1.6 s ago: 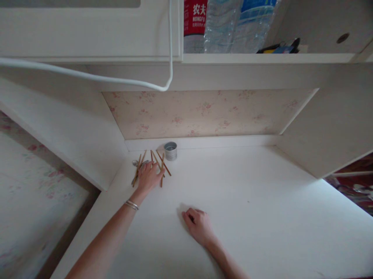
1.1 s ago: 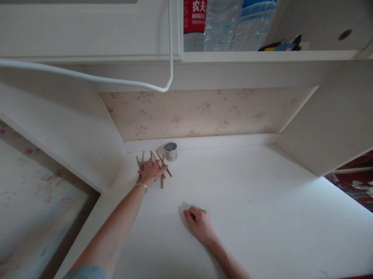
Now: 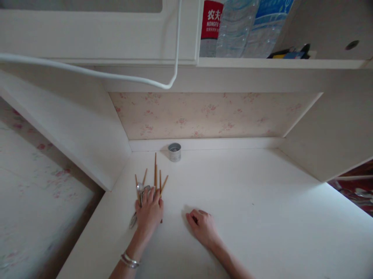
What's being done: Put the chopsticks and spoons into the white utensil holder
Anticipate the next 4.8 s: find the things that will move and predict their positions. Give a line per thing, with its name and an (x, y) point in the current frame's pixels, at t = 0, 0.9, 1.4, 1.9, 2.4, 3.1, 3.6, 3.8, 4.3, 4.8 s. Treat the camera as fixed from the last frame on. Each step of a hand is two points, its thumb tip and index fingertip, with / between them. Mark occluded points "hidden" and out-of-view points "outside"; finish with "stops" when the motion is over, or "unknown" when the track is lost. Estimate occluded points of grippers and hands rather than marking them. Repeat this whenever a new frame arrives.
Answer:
white utensil holder: (174, 152) (173, 150) (174, 155) (203, 195) (207, 200) stops
light wooden chopstick: (163, 188) (158, 191) (158, 191) (158, 191) (158, 191) (158, 191) (158, 191) (158, 191) (157, 222) (209, 196)
light wooden chopstick: (138, 191) (133, 195) (133, 195) (133, 195) (133, 195) (133, 195) (133, 195) (133, 195) (133, 195) (133, 209)
brown wooden chopstick: (156, 169) (156, 185) stops
light wooden chopstick: (143, 183) (144, 200) stops
reddish-brown wooden chopstick: (161, 195) (164, 209) stops
round-bowled thin metal spoon: (140, 195) (141, 221) stops
oval metal spoon: (140, 205) (141, 216) stops
left hand: (159, 199)/(160, 190) (157, 209)/(159, 198) (156, 207)/(159, 197) (160, 192)/(161, 184) (160, 203)/(161, 196) (159, 211)/(158, 204) (128, 223)/(128, 219) (129, 223)/(129, 219) (137, 224)/(137, 219) (138, 224)/(137, 218)
right hand: (188, 214)/(191, 223) (174, 157)/(177, 153) (174, 157)/(177, 156) (207, 200)/(207, 200) (212, 211)/(211, 206) (212, 218)/(213, 217) (166, 222)/(166, 230) (161, 211)/(165, 217) (167, 206)/(167, 213) (218, 186)/(216, 187)

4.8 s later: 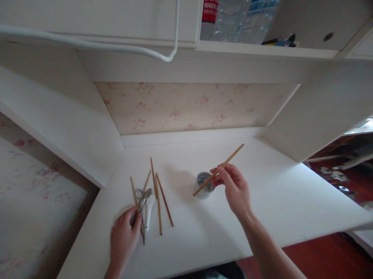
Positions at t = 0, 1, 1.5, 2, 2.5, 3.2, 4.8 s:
light wooden chopstick: (219, 170) (211, 167) (204, 172) stops
light wooden chopstick: (136, 199) (145, 197) (137, 191) (157, 175) (191, 156) (200, 170) (200, 173)
left hand: (140, 215)/(138, 210) (138, 212)/(135, 208) (136, 207)/(132, 203) (163, 187)/(163, 178) (194, 162)/(190, 156) (200, 171)/(198, 169) unknown
right hand: (218, 169)/(215, 170) (207, 173)/(207, 169) (213, 184)/(213, 174) (200, 197)/(205, 180) unknown

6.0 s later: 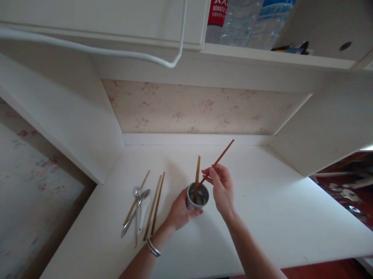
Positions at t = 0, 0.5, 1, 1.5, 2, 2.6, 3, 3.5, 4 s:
brown wooden chopstick: (214, 164) (205, 175) (201, 180) stops
light wooden chopstick: (137, 197) (137, 197) (137, 197) (137, 197) (138, 195) (126, 181) (159, 164) (193, 171) (197, 176)
right hand: (211, 169)/(211, 168) (205, 180)/(202, 181) (202, 190)/(204, 178) (193, 208)/(200, 188) stops

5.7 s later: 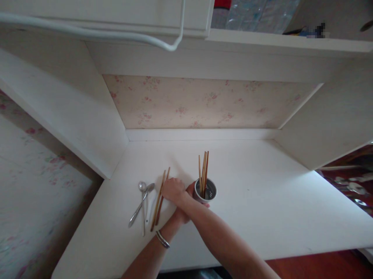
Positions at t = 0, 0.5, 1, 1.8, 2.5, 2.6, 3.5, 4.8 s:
reddish-brown wooden chopstick: (163, 196) (164, 189) (216, 161) (208, 174) (211, 175) stops
light wooden chopstick: (158, 201) (158, 201) (158, 201) (158, 201) (160, 196) (159, 196) (178, 171) (200, 173)
right hand: (166, 187)/(167, 187) (164, 181)/(166, 182) (214, 163)/(214, 160) (207, 185)/(206, 174) (201, 200)/(209, 179) stops

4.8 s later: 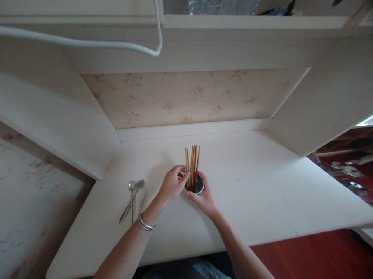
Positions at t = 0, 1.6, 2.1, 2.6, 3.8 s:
round-bowled thin metal spoon: hidden hidden (128, 199) (188, 160) (202, 173)
left hand: (189, 172)/(188, 169) (198, 201)/(191, 178) (197, 202)/(192, 179) unknown

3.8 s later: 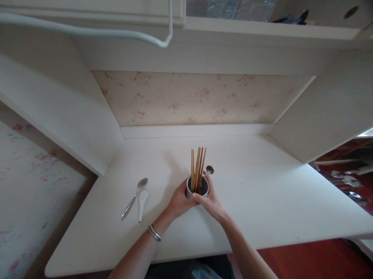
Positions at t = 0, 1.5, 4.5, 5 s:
oval metal spoon: (135, 198) (153, 165) hidden (190, 177)
white ceramic spoon: (142, 204) (142, 204) (201, 178) (193, 188)
left hand: (204, 199)/(199, 177) (154, 162)/(154, 165) (201, 202)/(195, 181) unknown
right hand: (193, 192)/(201, 172) (192, 193)/(200, 176) (200, 179)/(197, 186) (202, 190)/(207, 186)

